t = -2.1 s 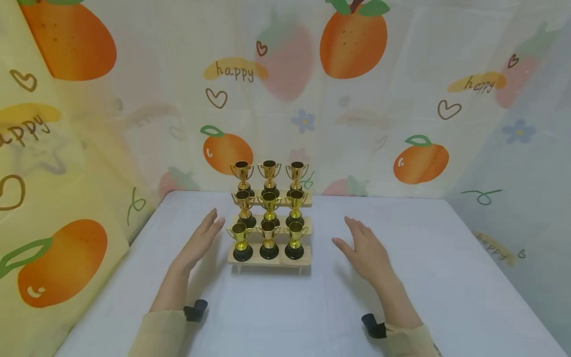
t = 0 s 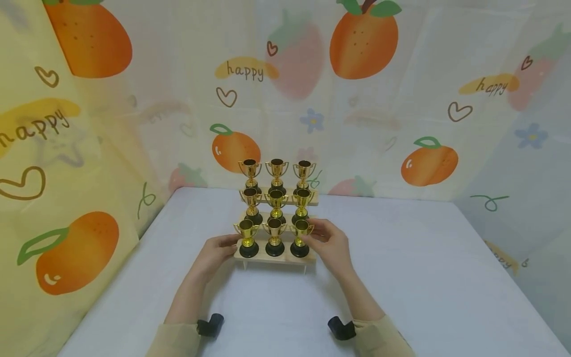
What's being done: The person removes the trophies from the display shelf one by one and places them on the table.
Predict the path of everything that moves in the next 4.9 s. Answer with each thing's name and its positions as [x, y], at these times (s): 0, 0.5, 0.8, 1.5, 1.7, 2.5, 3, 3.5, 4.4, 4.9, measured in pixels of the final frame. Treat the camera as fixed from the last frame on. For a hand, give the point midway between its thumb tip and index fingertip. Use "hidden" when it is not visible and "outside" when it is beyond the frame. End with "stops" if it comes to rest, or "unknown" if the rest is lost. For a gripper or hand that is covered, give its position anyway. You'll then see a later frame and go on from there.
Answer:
small gold trophy with black base: [301, 238] [301, 238] [299, 239] [301, 239] [305, 238] [339, 228] [341, 226] [338, 218] [341, 223] [342, 225]
right hand: [297, 228] [294, 233] [293, 235] [294, 234] [299, 233] [333, 224] [336, 221] [333, 214] [336, 218] [336, 220]

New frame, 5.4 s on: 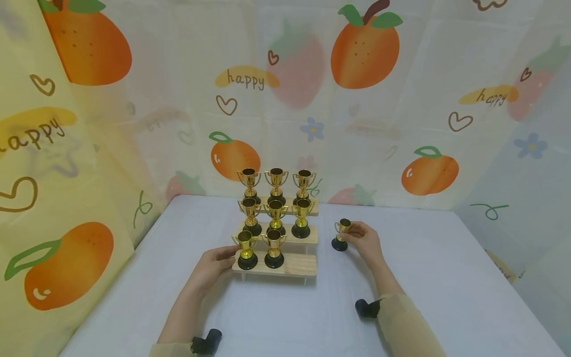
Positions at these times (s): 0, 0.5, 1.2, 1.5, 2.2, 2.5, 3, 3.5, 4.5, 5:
small gold trophy with black base: [274, 248] [274, 248] [274, 248] [274, 248] [274, 248] [274, 248] [274, 249] [274, 248] [290, 242] [318, 238]
right hand: [337, 230] [336, 229] [347, 210] [344, 208] [293, 236] [280, 237] [271, 236] [267, 236] [285, 230] [314, 226]

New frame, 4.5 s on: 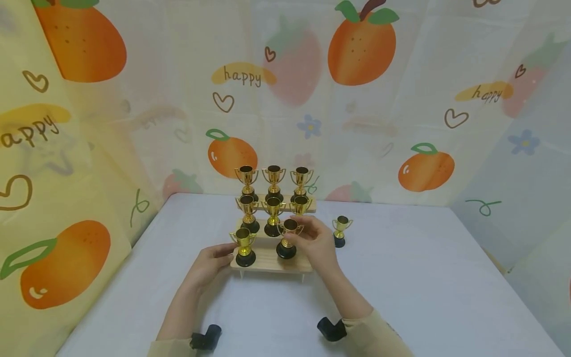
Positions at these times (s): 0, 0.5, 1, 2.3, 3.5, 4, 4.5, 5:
small gold trophy with black base: [288, 239] [316, 235] [339, 234] [363, 234] stops
right hand: [283, 227] [312, 223] [337, 223] [360, 221] [357, 222] [358, 222] [361, 217] [359, 210]

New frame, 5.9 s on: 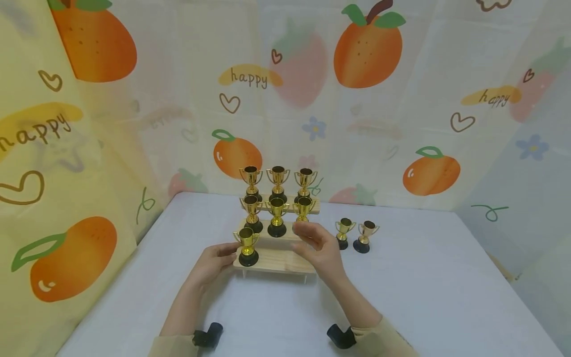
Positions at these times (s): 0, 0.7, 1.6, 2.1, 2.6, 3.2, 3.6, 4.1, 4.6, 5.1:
small gold trophy with black base: [247, 247] [247, 247] [248, 246] [248, 247] [249, 247] [254, 246] [265, 245] [276, 245] [299, 246] [324, 244]
right hand: [289, 234] [252, 235] [243, 234] [242, 236] [243, 236] [251, 233] [261, 233] [273, 233] [296, 234] [322, 233]

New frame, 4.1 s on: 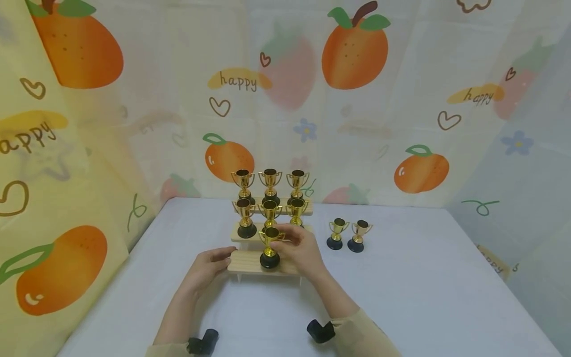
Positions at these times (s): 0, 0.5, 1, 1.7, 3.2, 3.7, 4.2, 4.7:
small gold trophy with black base: [270, 248] [293, 247] [317, 245] [345, 245] [382, 242] stops
right hand: [267, 235] [290, 235] [316, 233] [344, 233] [381, 230] stops

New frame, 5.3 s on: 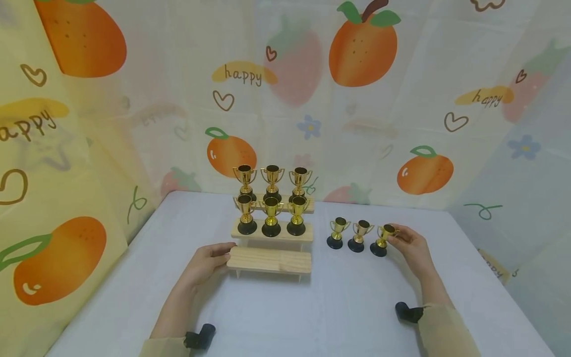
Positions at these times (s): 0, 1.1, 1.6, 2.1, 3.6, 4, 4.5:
right hand: [380, 231] [389, 224] [388, 211] [358, 205] [300, 203] [295, 204] [295, 205]

